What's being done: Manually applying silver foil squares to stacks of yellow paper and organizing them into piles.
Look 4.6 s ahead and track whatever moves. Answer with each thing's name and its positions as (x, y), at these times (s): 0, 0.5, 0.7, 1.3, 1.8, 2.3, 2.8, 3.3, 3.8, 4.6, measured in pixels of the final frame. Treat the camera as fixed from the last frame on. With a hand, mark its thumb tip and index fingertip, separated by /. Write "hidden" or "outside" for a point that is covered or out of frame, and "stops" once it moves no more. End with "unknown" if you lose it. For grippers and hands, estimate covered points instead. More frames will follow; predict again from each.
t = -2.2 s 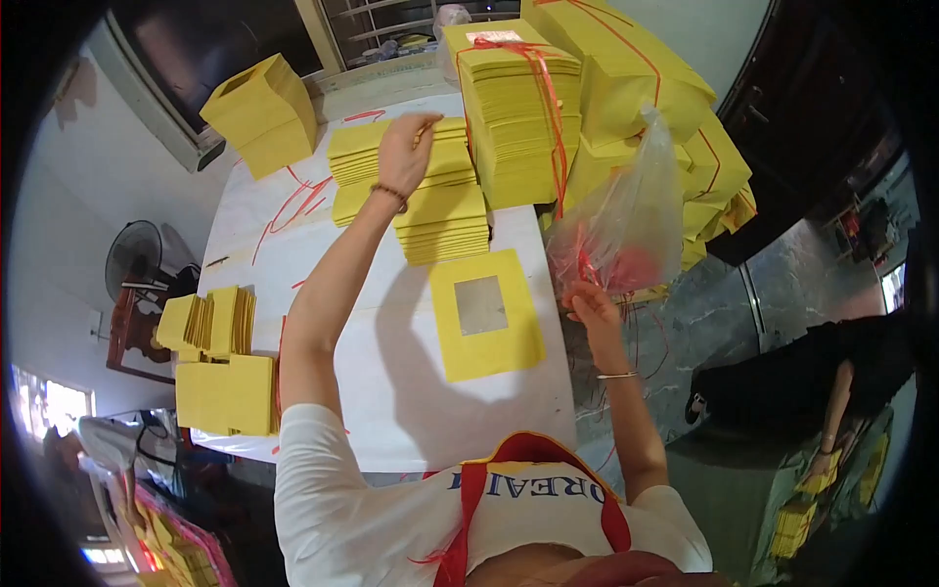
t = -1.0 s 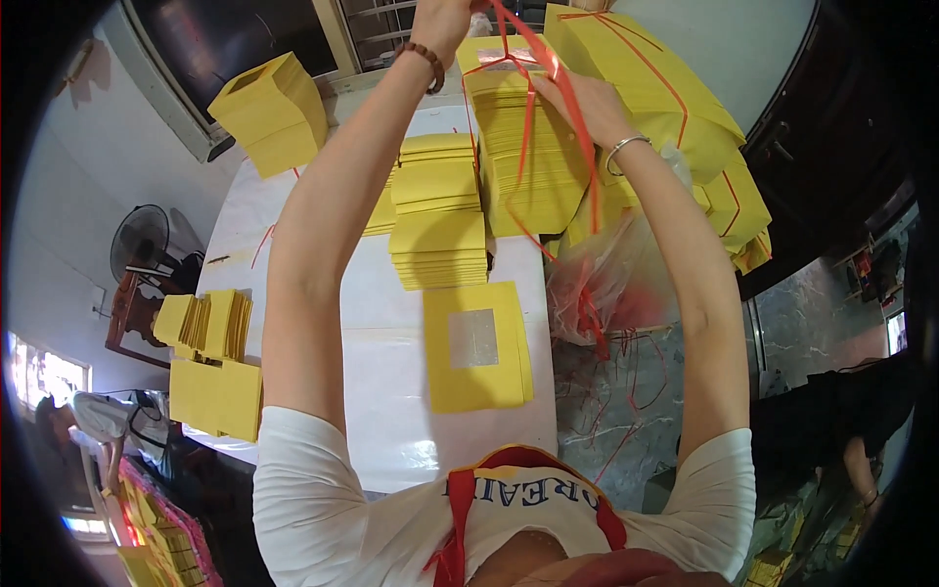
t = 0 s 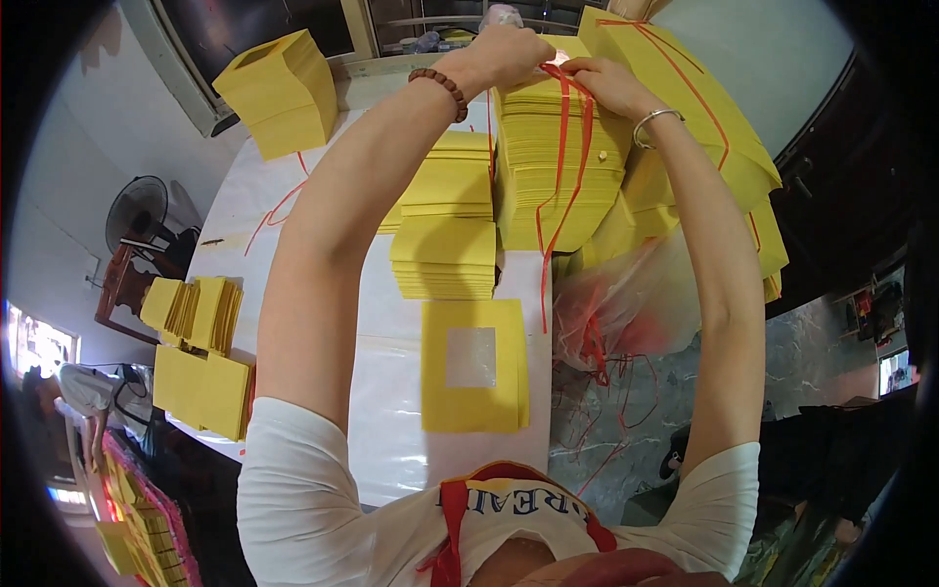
red plastic tie ribbon: (575, 91) (650, 49) (672, 149) (630, 330) (597, 326) stops
thick stack of yellow paper: (558, 117) (558, 117) (558, 117) (558, 117) (558, 117) (557, 125) (546, 126) (549, 109) (550, 98) (563, 106)
left hand: (540, 67)/(544, 58) (484, 45)/(496, 7) (543, 150)/(563, 149) (634, 328)/(645, 311) (552, 144)/(573, 105) (544, 118)/(523, 46) (543, 171)/(499, 85) (536, 145)/(484, 67) (531, 127)/(487, 62) (538, 144)/(497, 72)
right hand: (573, 73)/(568, 70) (667, 33)/(649, 27) (685, 154)/(672, 139) (604, 313)/(592, 283) (618, 297)/(604, 264) (585, 189)/(625, 165) (585, 191)/(616, 162) (596, 183)/(620, 151) (597, 177)/(622, 144) (609, 172)/(626, 139)

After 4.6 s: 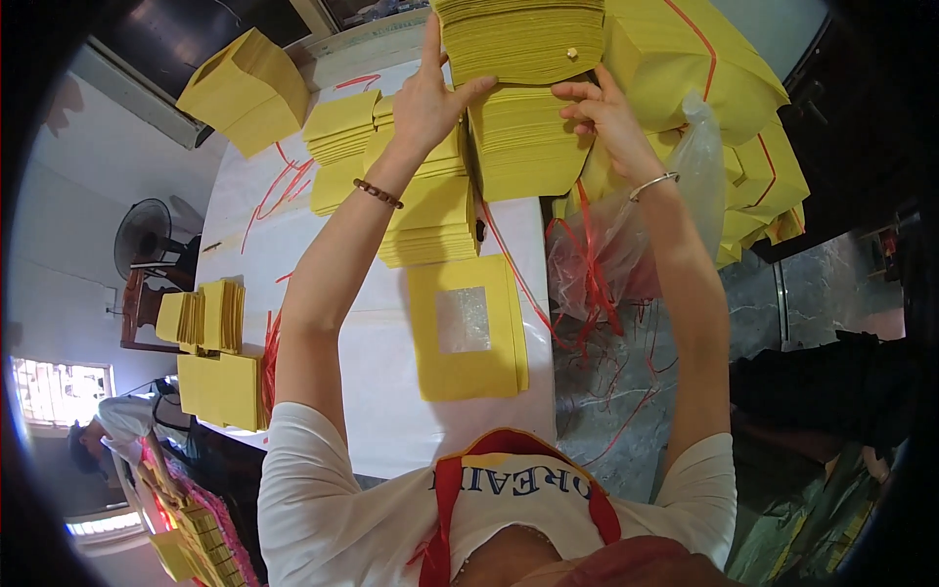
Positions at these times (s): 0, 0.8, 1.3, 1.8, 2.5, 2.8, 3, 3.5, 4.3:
left hand: (490, 85)/(426, 20) (485, 95)/(434, 17) (502, 78)/(459, 5) (487, 101)/(465, 29) (472, 64)/(442, 13) (481, 78)/(448, 17) (488, 89)/(452, 23) (486, 118)/(475, 95) (477, 78)/(469, 84)
right hand: (577, 103)/(596, 64) (573, 96)/(599, 58) (575, 110)/(595, 69) (578, 94)/(598, 57) (570, 80)/(574, 53) (573, 67)/(574, 51) (573, 62)/(572, 49) (575, 54)/(583, 57) (575, 44)/(580, 50)

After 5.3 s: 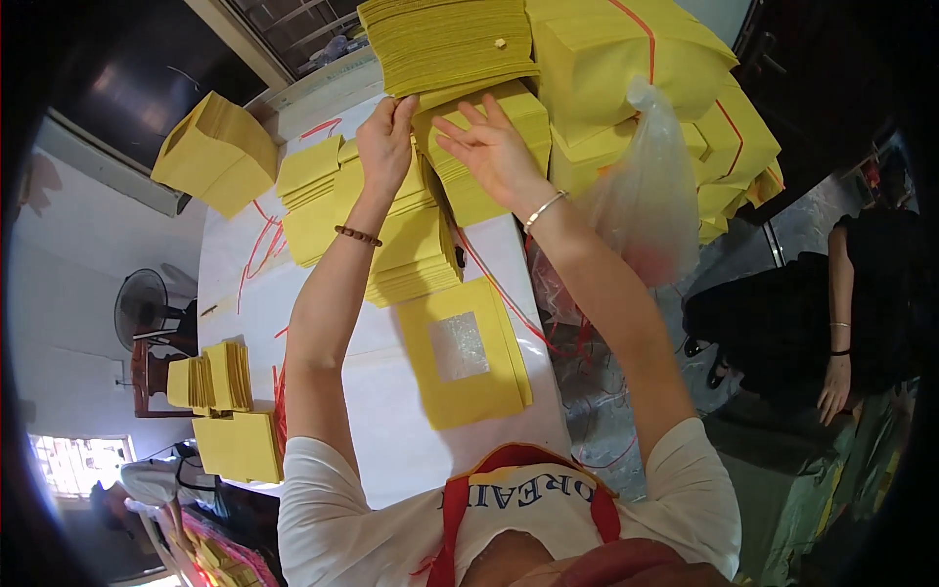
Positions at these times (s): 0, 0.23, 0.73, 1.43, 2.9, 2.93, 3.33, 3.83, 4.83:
thick stack of yellow paper: (450, 44) (453, 55) (458, 55) (457, 49) (460, 52) (462, 55) (462, 65) (470, 70) (468, 87)
left hand: (414, 98)/(410, 112) (416, 112)/(413, 126) (440, 145)/(419, 114) (422, 123)/(416, 103) (424, 133)/(423, 115) (425, 135)/(424, 117) (420, 149)/(425, 133) (421, 56)/(405, 21) (437, 73)/(420, 52)
right hand: (466, 131)/(490, 95) (452, 128)/(488, 91) (492, 85)/(477, 88) (519, 102)/(504, 77) (513, 111)/(508, 88) (511, 115)/(508, 91) (504, 128)/(505, 106) (496, 136)/(508, 107) (490, 160)/(508, 117)

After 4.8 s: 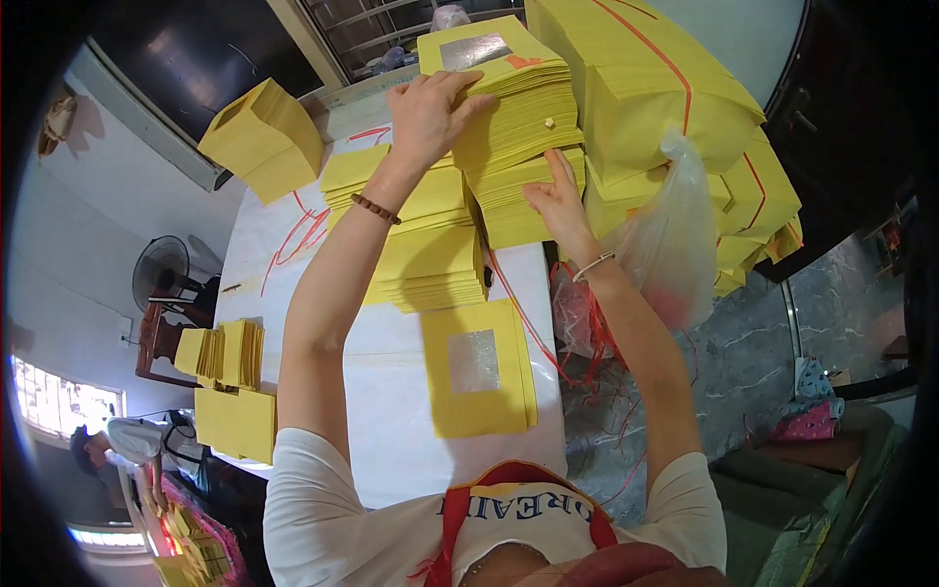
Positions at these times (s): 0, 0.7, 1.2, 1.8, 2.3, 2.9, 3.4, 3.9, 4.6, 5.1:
thin batch of yellow sheets with silver foil and an orange mark: (477, 51) (477, 46) (450, 32) (458, 34) (460, 28) (465, 23) (418, 13) (332, 156) (410, 356) (401, 356)
left hand: (489, 101)/(476, 79) (449, 56)/(442, 59) (407, 46)/(420, 53) (423, 48)/(422, 55) (424, 51)/(426, 55) (447, 46)/(433, 42) (404, 42)/(385, 34) (273, 258)/(252, 230) (327, 425)/(312, 391) (321, 431)/(361, 394)
right hand: (526, 188)/(547, 150) (529, 189)/(544, 149) (533, 188)/(550, 149) (537, 182)/(550, 147) (470, 61)/(480, 35) (445, 107)/(450, 53) (437, 114)/(455, 40) (454, 166)/(379, 186) (436, 356)/(417, 333) (439, 349)/(423, 333)

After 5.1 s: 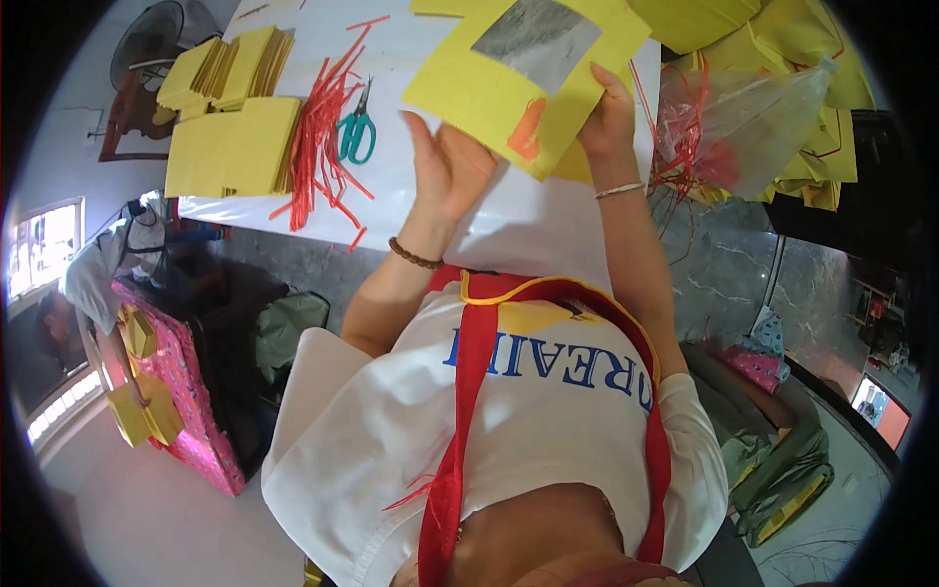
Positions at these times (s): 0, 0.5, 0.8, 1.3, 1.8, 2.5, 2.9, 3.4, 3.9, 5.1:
thin batch of yellow sheets with silver foil and an orange mark: (528, 62) (486, 142) (461, 169) (467, 167) (476, 169) (491, 170) (482, 161) (483, 161) (480, 168) (479, 168)
left hand: (411, 108)/(477, 79) (370, 168)/(426, 150) (425, 191)/(427, 173) (439, 186)/(433, 161) (449, 190)/(445, 163) (464, 191)/(448, 164) (441, 181)/(426, 149) (440, 178)/(424, 150) (485, 243)/(492, 212) (467, 225)/(496, 206)
right hand: (591, 66)/(569, 47) (544, 140)/(527, 117) (498, 153)/(487, 132) (529, 156)/(525, 145) (540, 165)/(531, 152) (533, 180)/(542, 151) (524, 175)/(536, 141) (525, 175)/(536, 143) (550, 202)/(557, 177) (526, 244)/(540, 203)

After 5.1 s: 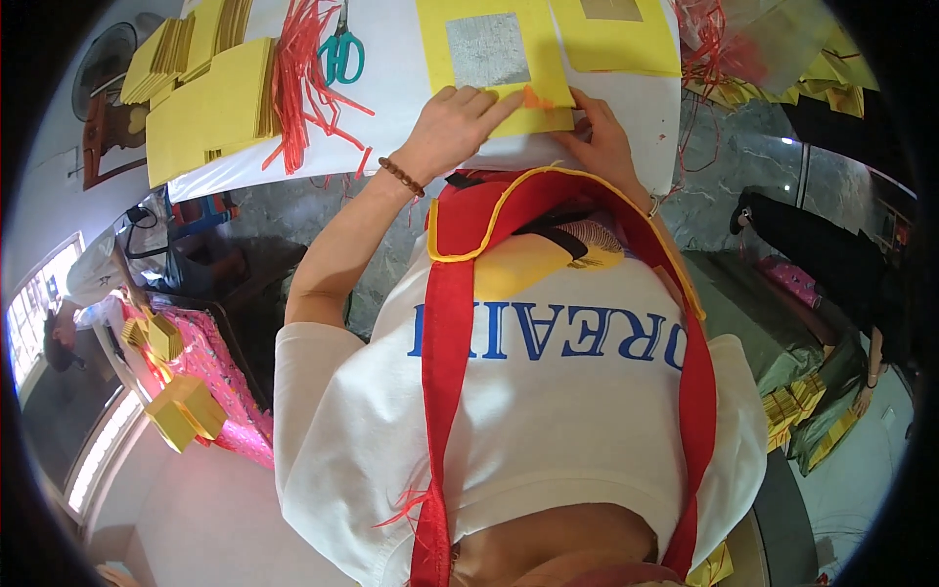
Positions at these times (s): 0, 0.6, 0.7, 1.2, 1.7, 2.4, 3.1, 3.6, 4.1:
left hand: (488, 119)/(518, 92) (506, 130)/(516, 107) (506, 125)/(512, 104) (490, 91)/(486, 92) (489, 99)/(489, 102) (492, 101)/(491, 104) unknown
right hand: (559, 135)/(567, 88) (558, 131)/(568, 91) (559, 129)/(568, 91) (568, 117)/(566, 105) (572, 102)/(565, 97) (571, 97)/(562, 92) stops

